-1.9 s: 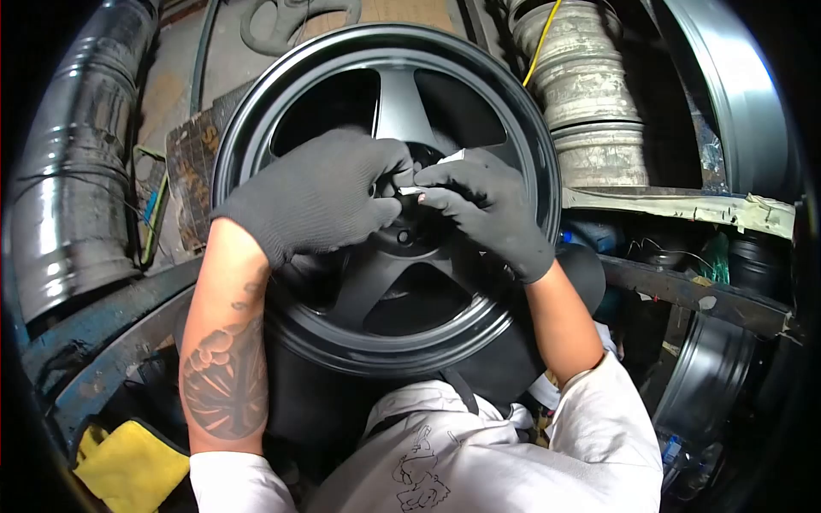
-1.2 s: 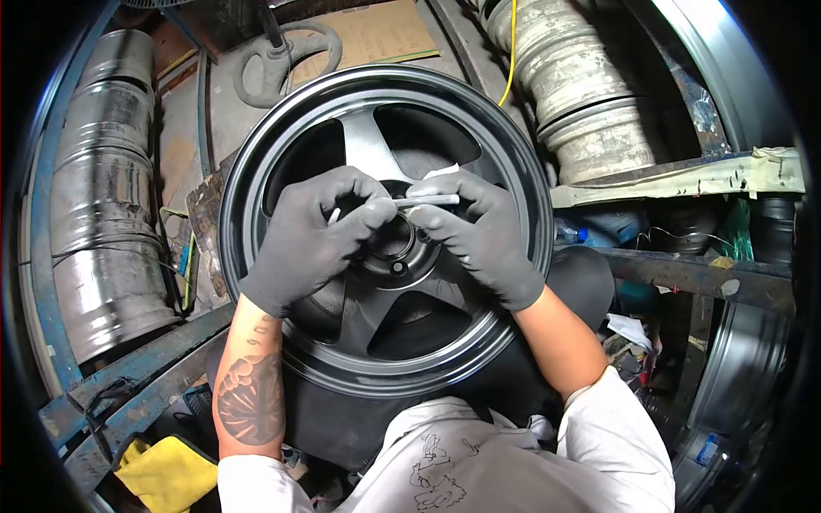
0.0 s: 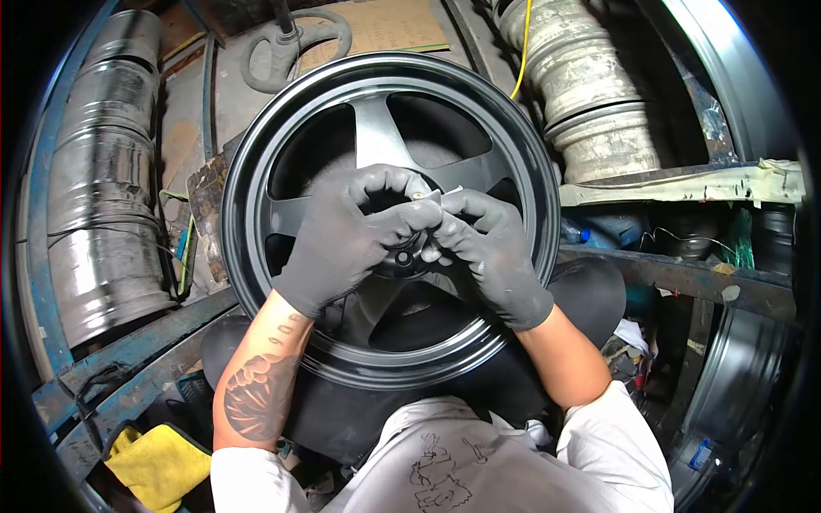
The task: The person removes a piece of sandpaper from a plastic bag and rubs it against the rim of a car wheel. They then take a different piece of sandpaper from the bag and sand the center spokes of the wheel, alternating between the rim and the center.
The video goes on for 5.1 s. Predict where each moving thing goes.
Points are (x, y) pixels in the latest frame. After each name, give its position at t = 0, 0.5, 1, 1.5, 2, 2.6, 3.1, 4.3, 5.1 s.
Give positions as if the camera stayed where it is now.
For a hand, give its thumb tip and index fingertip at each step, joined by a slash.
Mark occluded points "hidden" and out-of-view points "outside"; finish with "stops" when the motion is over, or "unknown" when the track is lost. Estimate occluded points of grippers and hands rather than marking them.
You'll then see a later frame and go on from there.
dark grey five-spoke car wheel: (393, 223) (393, 223) (393, 223) (393, 223) (393, 223) (394, 223) (393, 223) (406, 196) (410, 204)
small folded piece of sandpaper: (439, 198) (423, 234) (434, 284) (420, 364) (419, 366) (412, 369) (414, 371) (403, 423) (417, 367)
left hand: (433, 212)/(425, 208) (424, 249)/(425, 162) (407, 283)/(419, 165) (354, 217)/(343, 138) (266, 182)/(261, 144) (267, 187)/(267, 157) (263, 186)/(262, 163) (283, 160)/(265, 118) (304, 183)/(266, 115)
right hand: (434, 219)/(418, 210) (425, 251)/(421, 240) (422, 288)/(434, 253) (432, 368)/(425, 355) (431, 379)/(427, 367) (428, 380)/(422, 368) (417, 384)/(414, 371) (410, 438)/(408, 424) (427, 369)/(424, 369)

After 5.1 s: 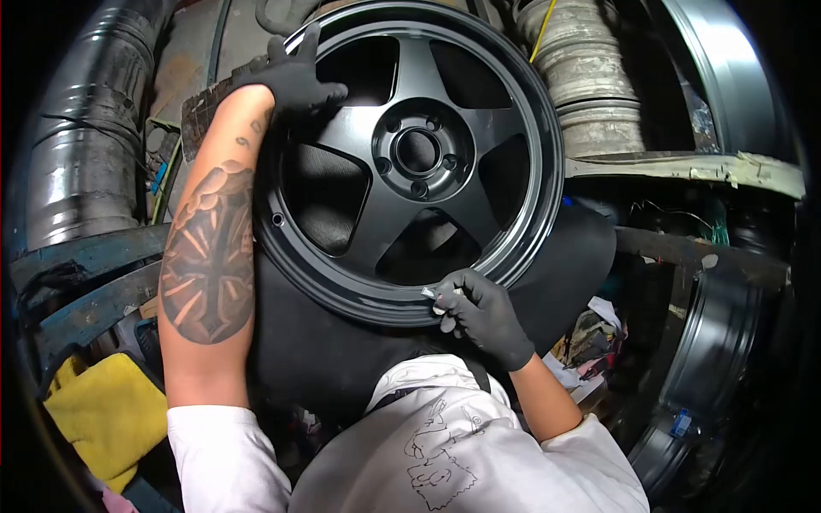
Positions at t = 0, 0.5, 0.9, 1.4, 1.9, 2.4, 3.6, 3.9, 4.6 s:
small folded piece of sandpaper: (431, 294) (423, 302) (420, 302) (427, 296) (407, 300) (443, 293) (420, 299) (412, 301) (410, 300)
left hand: (339, 93)/(314, 26) (336, 63)/(316, 35) (337, 63)/(315, 38) (338, 62)/(316, 40) (336, 59)/(322, 40) (341, 63)/(329, 38) (339, 56)/(326, 44) (340, 56)/(325, 31) (331, 55)/(327, 33)
right hand: (442, 296)/(437, 297) (435, 310)/(428, 298) (424, 310)/(428, 307) (433, 307)/(442, 308) (424, 311)/(429, 310) (449, 305)/(456, 307) (432, 302)/(435, 303) (424, 304)/(421, 301) (410, 304)/(418, 307)

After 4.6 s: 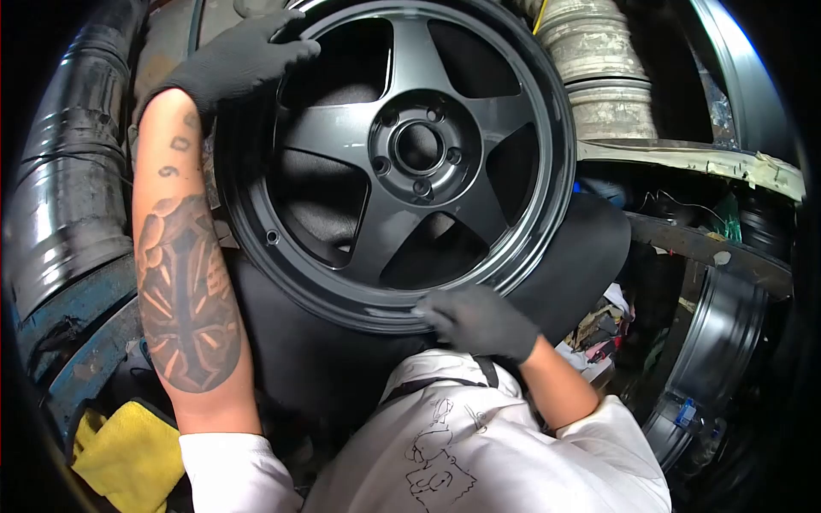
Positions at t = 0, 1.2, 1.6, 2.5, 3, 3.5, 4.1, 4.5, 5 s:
small folded piece of sandpaper: (419, 309) (421, 259) (477, 129) (496, 122) (487, 147) (497, 134) (507, 142) (498, 149) (505, 154)
left hand: (311, 47)/(305, 22) (371, 75)/(385, 47) (453, 151)/(461, 123) (480, 114)/(468, 95) (493, 121)/(484, 124) (493, 117)/(488, 109) (518, 115)/(506, 99) (509, 124)/(498, 107) (515, 126)/(500, 117)
right hand: (419, 314)/(428, 314) (422, 288)/(419, 282) (489, 126)/(474, 123) (525, 127)/(501, 116) (498, 151)/(494, 128) (514, 133)/(511, 118) (519, 131)/(504, 118) (520, 136)/(500, 124) (526, 134)/(504, 123)

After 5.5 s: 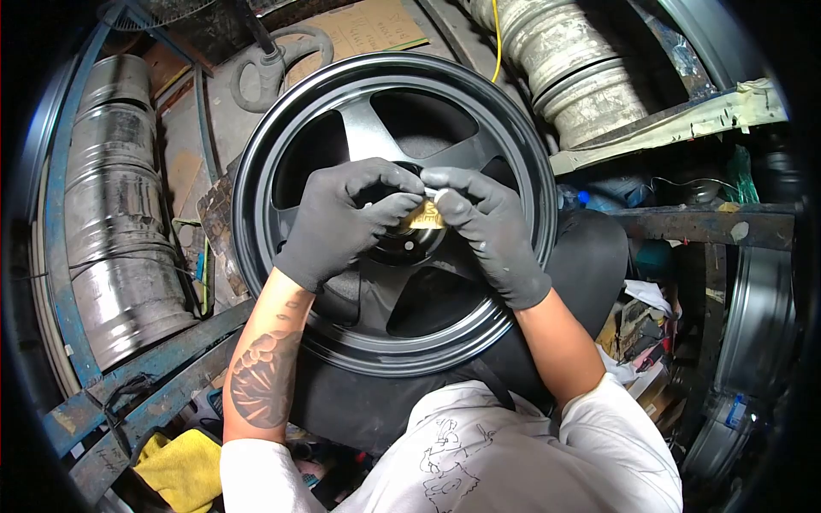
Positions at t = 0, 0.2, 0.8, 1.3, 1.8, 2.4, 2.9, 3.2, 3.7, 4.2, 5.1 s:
small folded piece of sandpaper: (425, 212) (426, 211) (436, 208) (439, 200) (446, 184) (421, 202) (401, 351) (383, 359) (387, 358) stops
left hand: (413, 202)/(413, 191) (415, 204)/(412, 194) (430, 211)/(423, 200) (430, 204)/(427, 182) (430, 215)/(431, 177) (410, 182)/(405, 184) (347, 177)/(339, 154) (350, 187)/(341, 152) (280, 167)/(286, 156) (282, 160)/(257, 130) (288, 174)/(269, 146)
right hand: (433, 194)/(422, 190) (433, 198)/(425, 190) (438, 194)/(431, 191) (443, 190)/(440, 191) (438, 193)/(439, 195) (426, 209)/(427, 179) (423, 358)/(402, 345) (408, 369)/(394, 354) (402, 363)/(406, 361) (422, 365)/(401, 353) (409, 363)/(405, 360)

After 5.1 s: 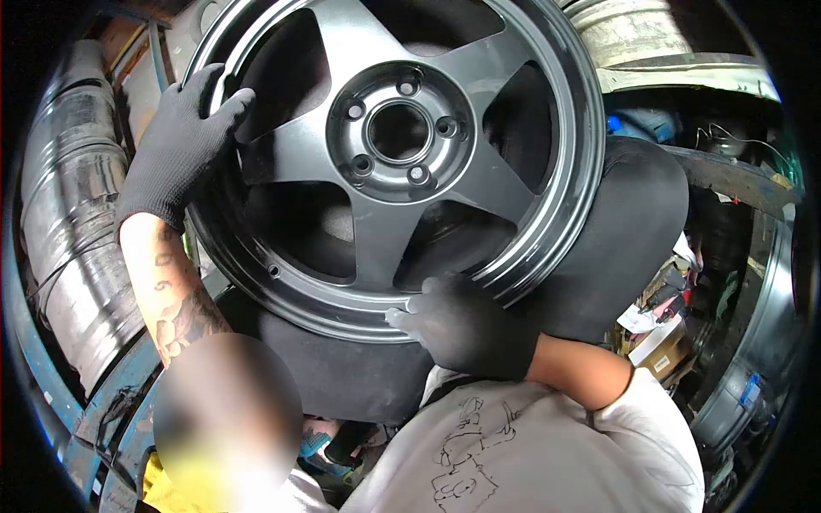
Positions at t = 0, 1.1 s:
right hand: (426, 330)/(420, 324) (468, 322)/(469, 325)

